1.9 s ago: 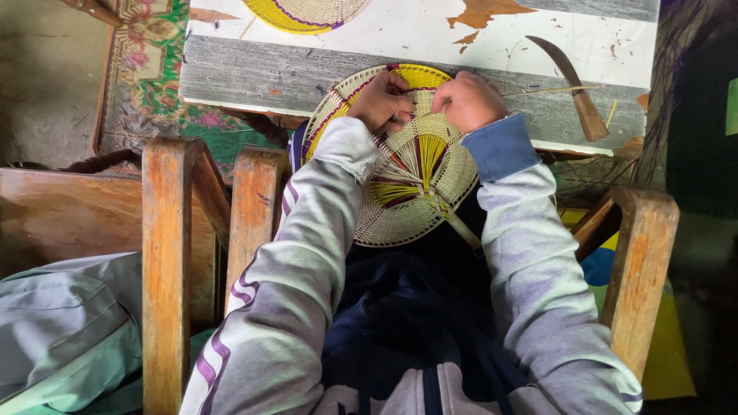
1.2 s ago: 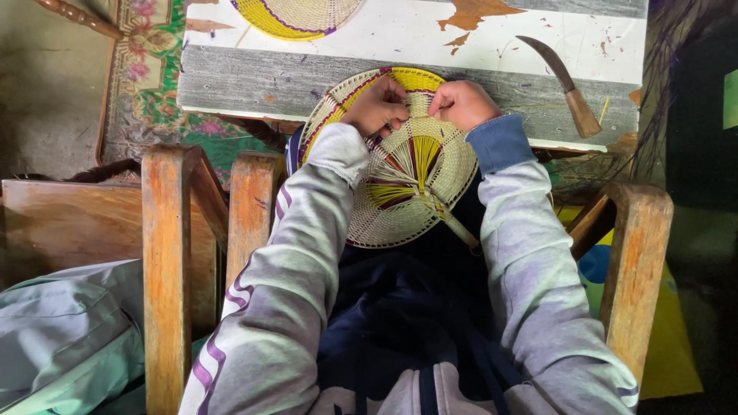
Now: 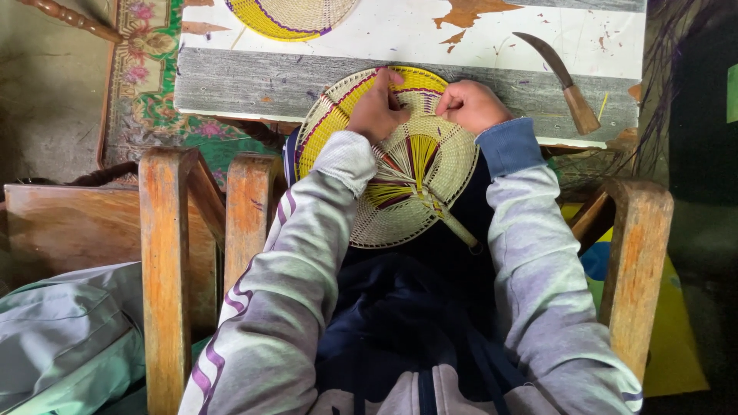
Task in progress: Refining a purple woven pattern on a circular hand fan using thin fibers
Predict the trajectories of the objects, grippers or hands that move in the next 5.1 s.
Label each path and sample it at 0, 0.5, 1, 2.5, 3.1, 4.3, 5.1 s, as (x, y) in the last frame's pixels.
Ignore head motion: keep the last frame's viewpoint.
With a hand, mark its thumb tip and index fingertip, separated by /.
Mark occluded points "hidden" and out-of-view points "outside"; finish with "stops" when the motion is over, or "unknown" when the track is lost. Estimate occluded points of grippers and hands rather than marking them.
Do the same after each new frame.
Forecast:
left hand: (409, 113)/(400, 85) (404, 121)/(398, 86) (392, 126)/(396, 86) (424, 106)/(419, 109) (420, 102)/(422, 107) (412, 115)/(406, 90) (412, 111)/(406, 90)
right hand: (444, 113)/(437, 112) (443, 114)/(437, 111) (441, 115)/(437, 112) (446, 69)/(459, 78) (434, 110)/(446, 109) stops

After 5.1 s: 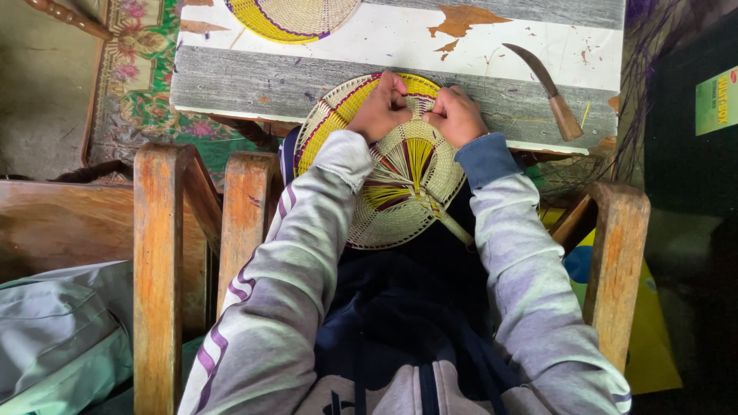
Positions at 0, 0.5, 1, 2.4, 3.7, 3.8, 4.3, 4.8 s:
left hand: (409, 115)/(403, 93) (409, 115)/(404, 94) (403, 120)/(410, 95) (401, 124)/(399, 121) (412, 139)/(409, 121) (412, 142)/(408, 117) (417, 129)/(426, 114) (419, 110)/(421, 115)
right hand: (424, 116)/(440, 113) (424, 114)/(440, 114) (427, 119)/(442, 117) (426, 121)/(437, 116) (432, 132)/(442, 120) (421, 127)/(435, 118) (442, 115)/(450, 114) (436, 89)/(452, 94)

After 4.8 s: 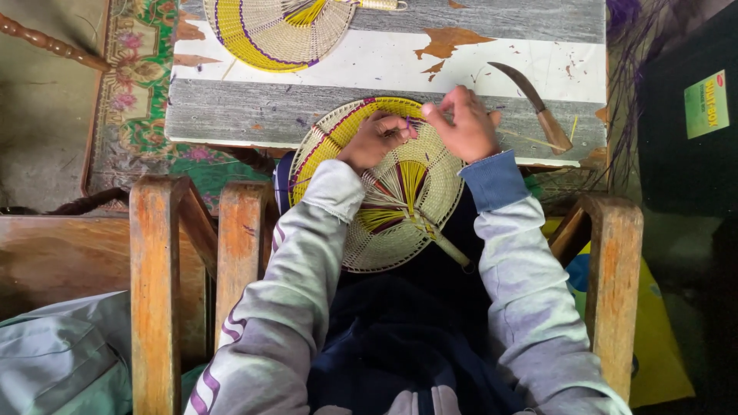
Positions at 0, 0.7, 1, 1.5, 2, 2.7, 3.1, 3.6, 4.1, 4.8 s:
thin cream fiber strand: (510, 134) (501, 135) (495, 144) (491, 147) stops
thin purple fiber strand: (307, 180) (312, 174) (315, 172) (313, 171) (321, 163) (315, 171) (316, 168) (317, 166) (321, 162) (323, 160)
left hand: (411, 128)/(414, 133) (416, 129)/(420, 132) (412, 132)/(413, 126) (412, 126)/(407, 131) (412, 129)/(409, 132) (414, 130)/(400, 136) stops
right hand: (426, 107)/(443, 111) (422, 139)/(433, 135) (420, 139)/(433, 135) (416, 141)/(432, 138) (417, 137)/(420, 136) (421, 141)/(422, 136) (423, 142)/(422, 136) (427, 144)/(426, 137) (435, 143)/(435, 140) (434, 143)/(434, 140)

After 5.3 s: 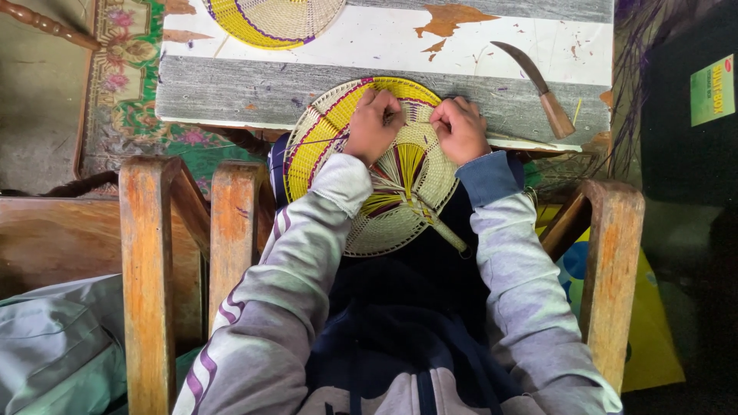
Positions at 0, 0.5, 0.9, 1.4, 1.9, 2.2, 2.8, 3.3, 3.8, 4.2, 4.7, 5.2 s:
thin cream fiber strand: (494, 133) (493, 133) (492, 135) (472, 137) (480, 137) (489, 131) (494, 130) (490, 131) (483, 138) (476, 134) (491, 134) (489, 128)
right hand: (434, 125)/(435, 122) (434, 125)/(435, 122) (433, 126)/(437, 122) (405, 117)/(411, 114) (409, 111)/(412, 115) (423, 110)/(431, 110) (425, 126)/(430, 122) (423, 126)/(426, 123) (413, 127)/(421, 120) (408, 114)/(410, 117) (430, 131)/(432, 124) (432, 130)/(433, 125)

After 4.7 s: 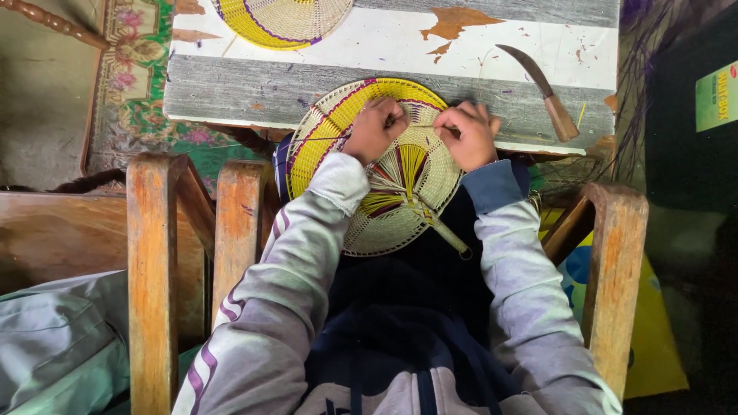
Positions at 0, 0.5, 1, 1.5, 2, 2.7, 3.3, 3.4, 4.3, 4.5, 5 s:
left hand: (409, 121)/(400, 118) (410, 123)/(402, 122) (409, 124)/(401, 123) (408, 123)/(399, 119) (410, 125)/(403, 120) (413, 128)/(404, 110) (416, 127)/(404, 112) (415, 119)/(405, 110) (418, 111)/(423, 117) (422, 115)/(419, 120) (416, 113)/(415, 121)
right hand: (437, 132)/(440, 126) (439, 131)/(441, 127) (447, 127)/(451, 124) (453, 124)/(459, 122) (453, 124)/(459, 122) (458, 124)/(458, 124) (452, 126)/(460, 123) (452, 123)/(462, 121) (452, 115)/(463, 115) (435, 105)/(448, 103) (440, 125)/(450, 125)

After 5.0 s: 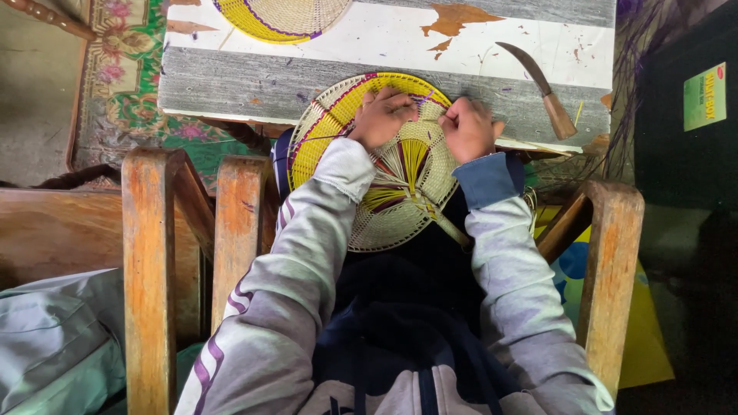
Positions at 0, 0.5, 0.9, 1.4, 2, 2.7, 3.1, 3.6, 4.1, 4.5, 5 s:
left hand: (419, 108)/(417, 117) (418, 108)/(415, 116) (421, 102)/(420, 109) (430, 118)/(429, 116) (423, 108)/(423, 109) (422, 112)/(413, 116) (421, 112)/(414, 117) (420, 114)/(413, 118) (419, 116)/(411, 118) stops
right hand: (441, 121)/(451, 121) (438, 121)/(447, 121) (435, 122)/(445, 118) (428, 128)/(438, 116) (432, 101)/(434, 112) (446, 127)/(447, 123) (449, 128)/(448, 124) (455, 125)/(452, 119) stops

